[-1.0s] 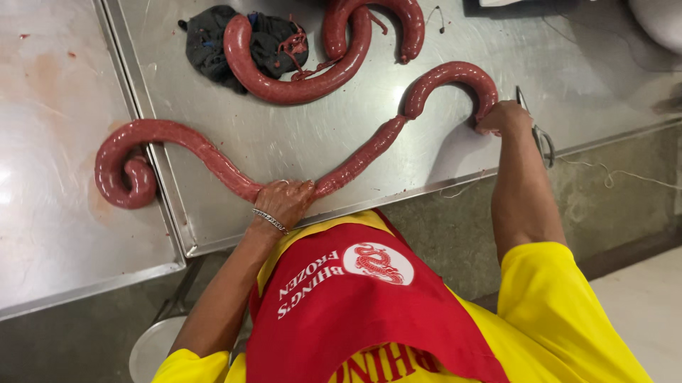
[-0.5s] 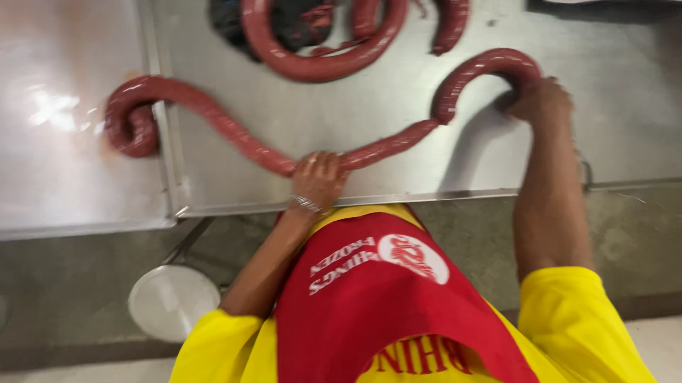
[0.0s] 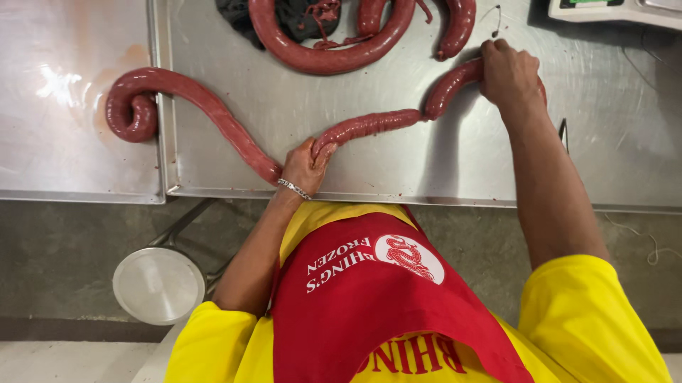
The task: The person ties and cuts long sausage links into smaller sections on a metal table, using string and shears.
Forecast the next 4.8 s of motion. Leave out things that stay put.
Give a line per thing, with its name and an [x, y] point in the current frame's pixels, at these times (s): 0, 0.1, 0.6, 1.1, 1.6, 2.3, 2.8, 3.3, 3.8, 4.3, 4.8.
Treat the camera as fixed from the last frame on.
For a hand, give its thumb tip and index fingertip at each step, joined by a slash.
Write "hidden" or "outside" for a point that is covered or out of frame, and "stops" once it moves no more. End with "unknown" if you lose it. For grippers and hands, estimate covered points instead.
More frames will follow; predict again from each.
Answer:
long red linked sausage: [328, 139] [327, 134] [336, 120] [338, 105] [324, 99] [323, 94] [315, 56] [278, 100] [272, 104] [266, 99] [276, 98]
thin white string: [507, 162] [509, 155] [471, 192] [435, 171] [400, 151] [400, 154] [397, 153] [393, 152] [383, 159] [395, 172] [391, 174]
left hand: [334, 145]/[323, 149] [330, 138]/[327, 149] [340, 122]/[339, 151] [337, 106]/[343, 128] [318, 82]/[329, 102] [320, 69]/[326, 96] [315, 16]/[332, 51] [260, 91]/[288, 102] [252, 100]/[280, 121] [241, 87]/[278, 112] [274, 106]/[288, 123]
right hand: [489, 81]/[494, 53] [495, 78]/[502, 60] [362, 143]/[348, 101] [349, 186]/[341, 156] [297, 153]/[305, 126] [315, 127]/[315, 139] [294, 123]/[295, 131] [265, 196]/[283, 178] [267, 174]/[275, 168] [290, 153]/[300, 121] [310, 149]/[317, 132]

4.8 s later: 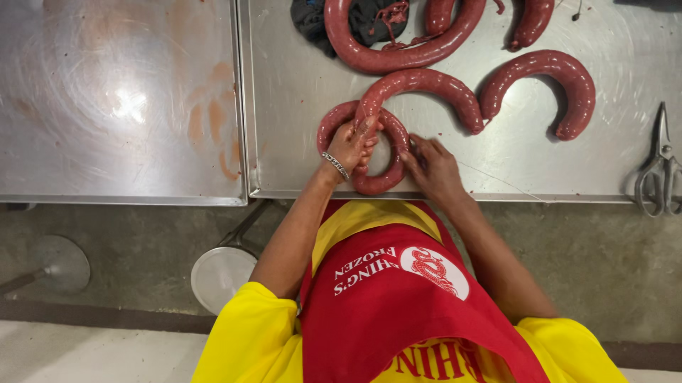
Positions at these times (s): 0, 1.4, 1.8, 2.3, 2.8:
long red linked sausage: [369, 106] [364, 111] [349, 107] [344, 103] [338, 105]
thin white string: [490, 177] [469, 173] [485, 178] [461, 166] [448, 162]
left hand: [370, 116]/[379, 130] [358, 118]/[359, 147] [344, 119]/[346, 145] [335, 112]/[341, 136] [330, 113]/[342, 135]
right hand: [404, 155]/[410, 138] [601, 190]/[590, 203] [559, 194]/[565, 202] [344, 195]/[358, 174] [344, 180]/[352, 176]

